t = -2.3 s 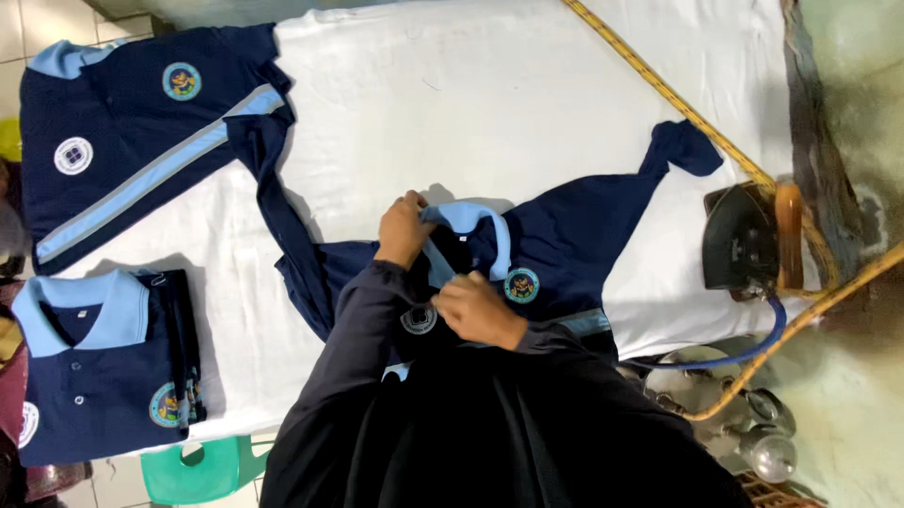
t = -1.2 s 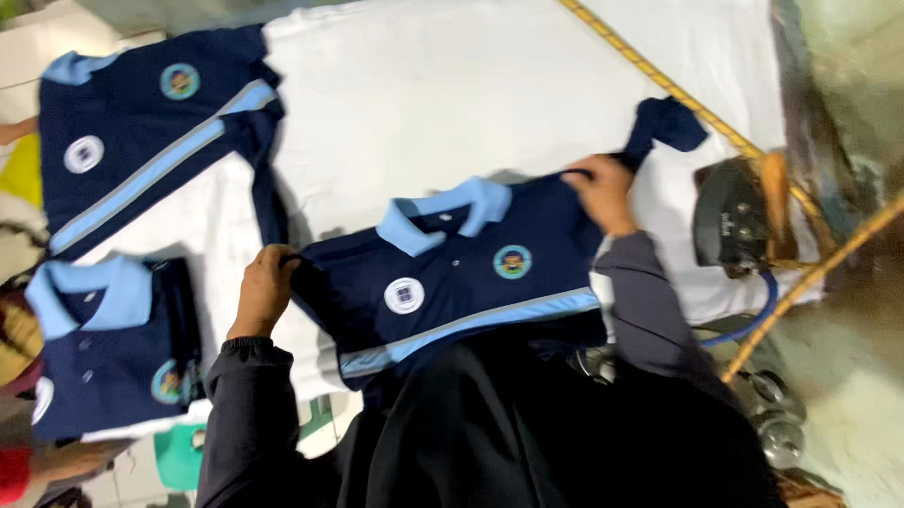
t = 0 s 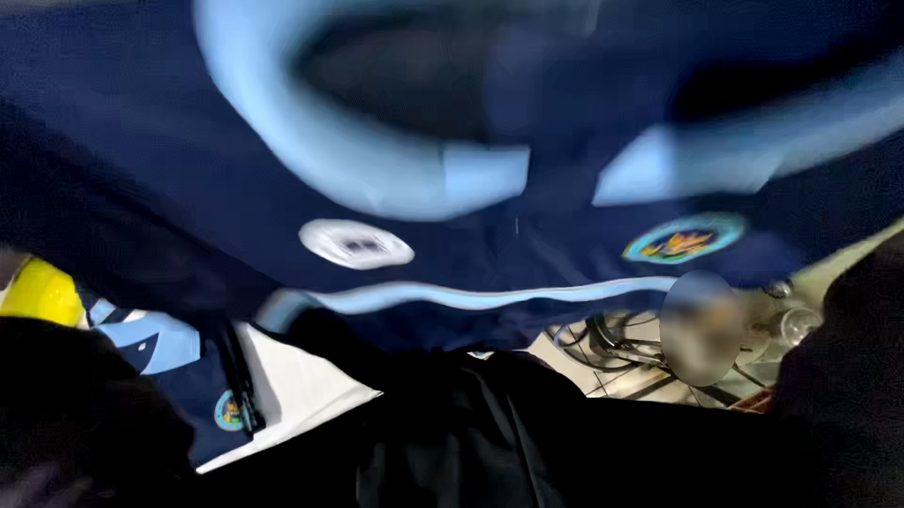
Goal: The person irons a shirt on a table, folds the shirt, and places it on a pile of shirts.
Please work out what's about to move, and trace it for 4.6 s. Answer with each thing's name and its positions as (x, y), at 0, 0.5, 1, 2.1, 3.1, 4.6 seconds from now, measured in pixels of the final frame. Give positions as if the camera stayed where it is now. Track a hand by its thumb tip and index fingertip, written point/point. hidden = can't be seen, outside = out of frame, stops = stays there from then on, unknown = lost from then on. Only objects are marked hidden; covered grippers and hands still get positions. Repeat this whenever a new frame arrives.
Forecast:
navy long-sleeved polo shirt with light blue collar: hidden hidden (655, 18) (446, 173) (462, 182) (468, 170)

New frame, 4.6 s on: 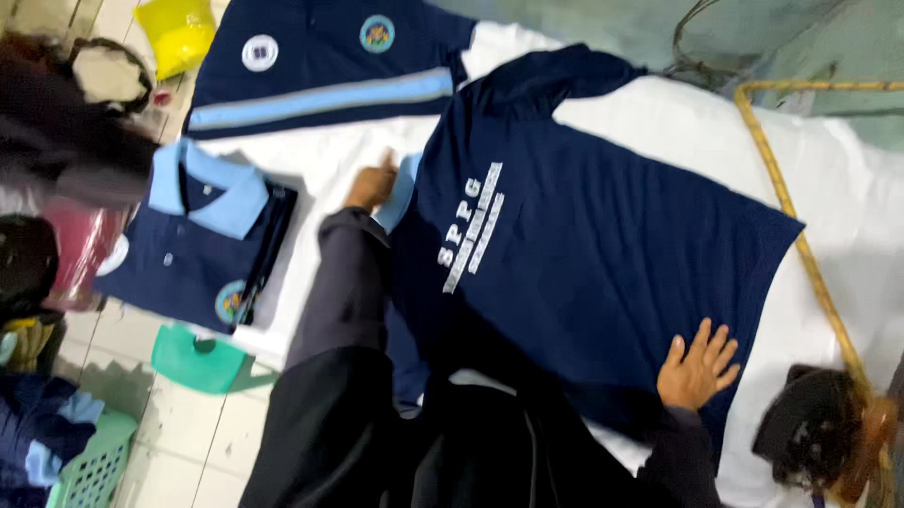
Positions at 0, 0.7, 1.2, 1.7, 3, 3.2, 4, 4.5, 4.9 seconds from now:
navy long-sleeved polo shirt with light blue collar: (579, 254) (553, 260) (566, 242) (587, 201) (579, 250) (579, 249) (569, 255) (568, 242) (559, 242)
left hand: (399, 176)/(383, 162) (457, 83)/(441, 89) (498, 66)/(480, 61) (496, 38)/(486, 21) (363, 186)/(365, 177) (382, 159)/(386, 166) (388, 243)/(361, 214) (357, 378)/(339, 372) (301, 379)/(309, 370)
right hand: (678, 336)/(707, 318) (813, 294)/(833, 293) (776, 210)/(780, 222) (808, 191)/(817, 206) (683, 372)/(726, 361) (675, 356)/(710, 344) (675, 371)/(707, 357) (699, 418)/(723, 417) (706, 434)/(722, 432)

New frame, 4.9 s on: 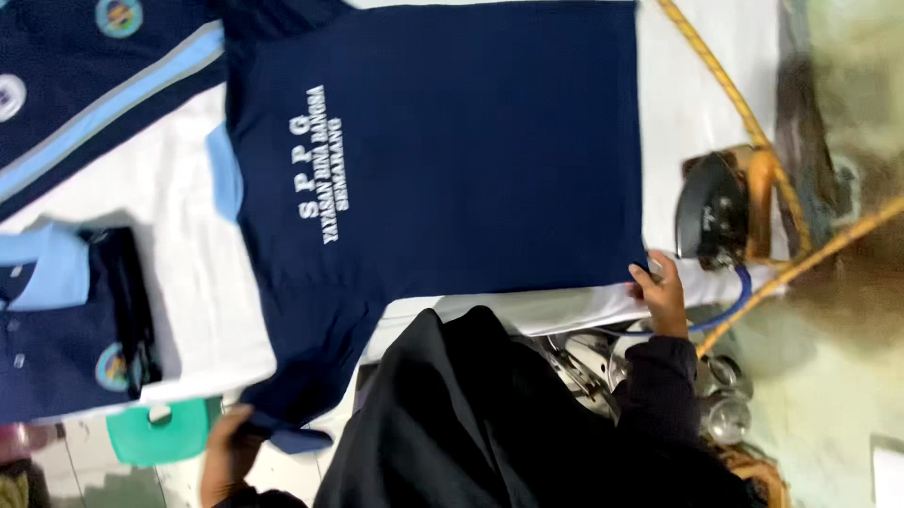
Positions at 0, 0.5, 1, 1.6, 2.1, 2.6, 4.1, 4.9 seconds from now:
navy long-sleeved polo shirt with light blue collar: (431, 155) (445, 125) (428, 111) (382, 120) (405, 115) (425, 111) (417, 115) (390, 104)
left hand: (254, 406)/(260, 394) (201, 192)/(204, 174) (312, 214)/(310, 194) (263, 235)/(255, 232) (275, 225)/(251, 204) (381, 170)/(387, 140) (312, 192)/(262, 165) (298, 146)/(291, 128)
right hand: (636, 265)/(650, 256) (658, 172)/(651, 167) (380, 212)/(383, 148) (323, 57)/(302, 39) (384, 93)/(378, 62) (624, 145)/(615, 132) (390, 171)/(383, 162) (337, 139)/(317, 117)

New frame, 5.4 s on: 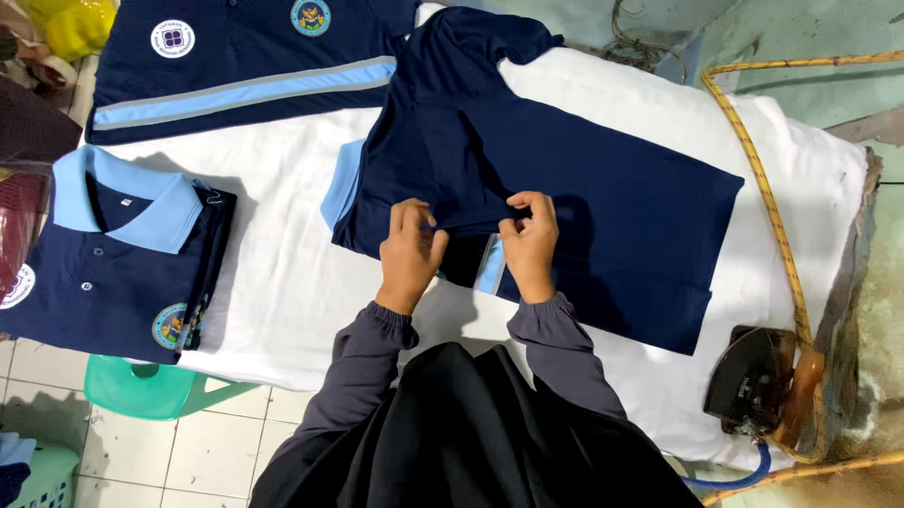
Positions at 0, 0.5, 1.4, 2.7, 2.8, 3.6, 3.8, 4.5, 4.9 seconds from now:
navy long-sleeved polo shirt with light blue collar: (537, 205) (536, 205) (544, 206) (548, 208) (552, 208) (547, 204) (542, 212) (527, 231) (511, 228)
left hand: (445, 228)/(434, 222) (445, 247)/(453, 224) (375, 217)/(359, 190) (516, 219)/(508, 181) (513, 218)/(504, 178) (389, 126)/(386, 120) (384, 135)/(387, 119) (367, 133)/(375, 129) (369, 133)/(377, 128)
right hand: (509, 219)/(508, 203) (512, 230)/(502, 200) (599, 64)/(587, 46) (661, 273)/(670, 275) (653, 266)/(669, 260) (679, 192)/(677, 187) (683, 170)/(687, 142) (679, 251)/(673, 221) (515, 96)/(530, 88)

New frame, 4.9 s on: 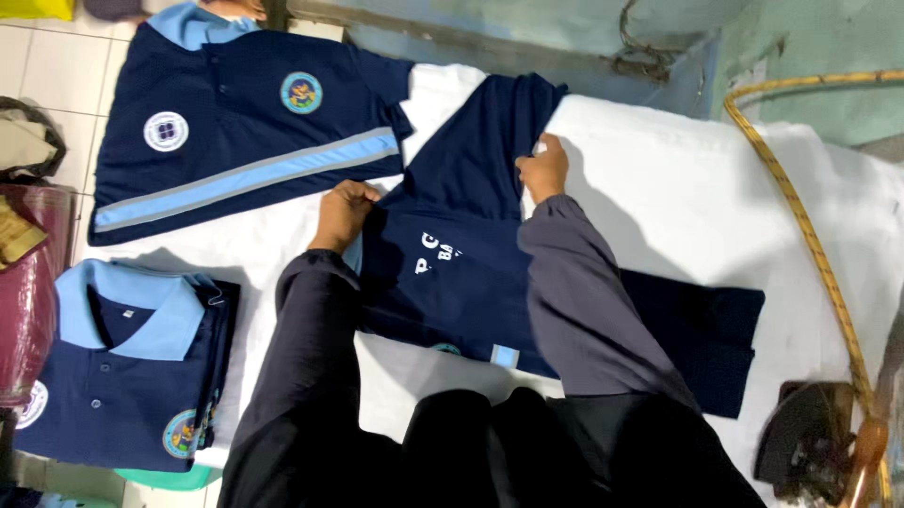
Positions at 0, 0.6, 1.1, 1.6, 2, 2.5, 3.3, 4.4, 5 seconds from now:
navy long-sleeved polo shirt with light blue collar: (523, 289) (535, 306) (541, 301) (533, 305) (543, 303) (558, 306) (538, 308) (537, 318) (530, 372)
left hand: (370, 204)/(378, 198) (370, 201)/(382, 205) (511, 254)/(513, 238) (520, 237)/(521, 225) (501, 306)/(498, 287) (415, 213)/(400, 196) (345, 276)/(310, 258) (413, 462)/(405, 451) outside/(431, 492)
right hand: (518, 151)/(534, 140) (572, 322)/(564, 322) (718, 330)/(731, 320) (739, 344)/(735, 347) (748, 345)/(760, 343) (709, 307)/(748, 291) (700, 328)/(744, 310) (423, 415)/(424, 412) (476, 507)/outside

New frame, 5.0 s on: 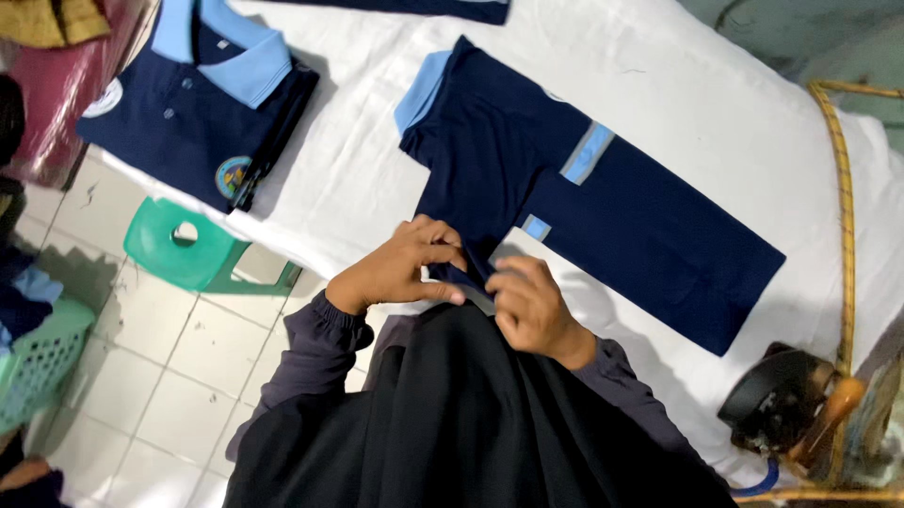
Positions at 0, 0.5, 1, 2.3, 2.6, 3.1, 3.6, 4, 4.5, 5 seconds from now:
navy long-sleeved polo shirt with light blue collar: (579, 198) (606, 192) (606, 210) (605, 200) (596, 202) (584, 211) (579, 196) stops
black steam iron with wooden handle: (784, 405) (784, 405) (784, 405) (784, 405) (784, 405) (784, 405) (784, 405) (791, 394) (638, 225) (710, 265)
left hand: (464, 296)/(458, 269) (492, 242)/(511, 235) (458, 81)/(472, 87) (553, 199)/(555, 140) (531, 137)/(528, 86) (454, 58)/(436, 57) (450, 76)/(431, 58) (423, 209)/(400, 176) (569, 212)/(562, 164) (566, 216)/(561, 166)
right hand: (494, 296)/(498, 308) (499, 277)/(511, 273) (705, 328)/(704, 336) (681, 242)/(713, 224) (670, 244)/(707, 229) (693, 249)/(725, 236) (824, 383)/(874, 388) (800, 392)/(816, 406) (665, 236)/(682, 218) (730, 270)/(735, 267)

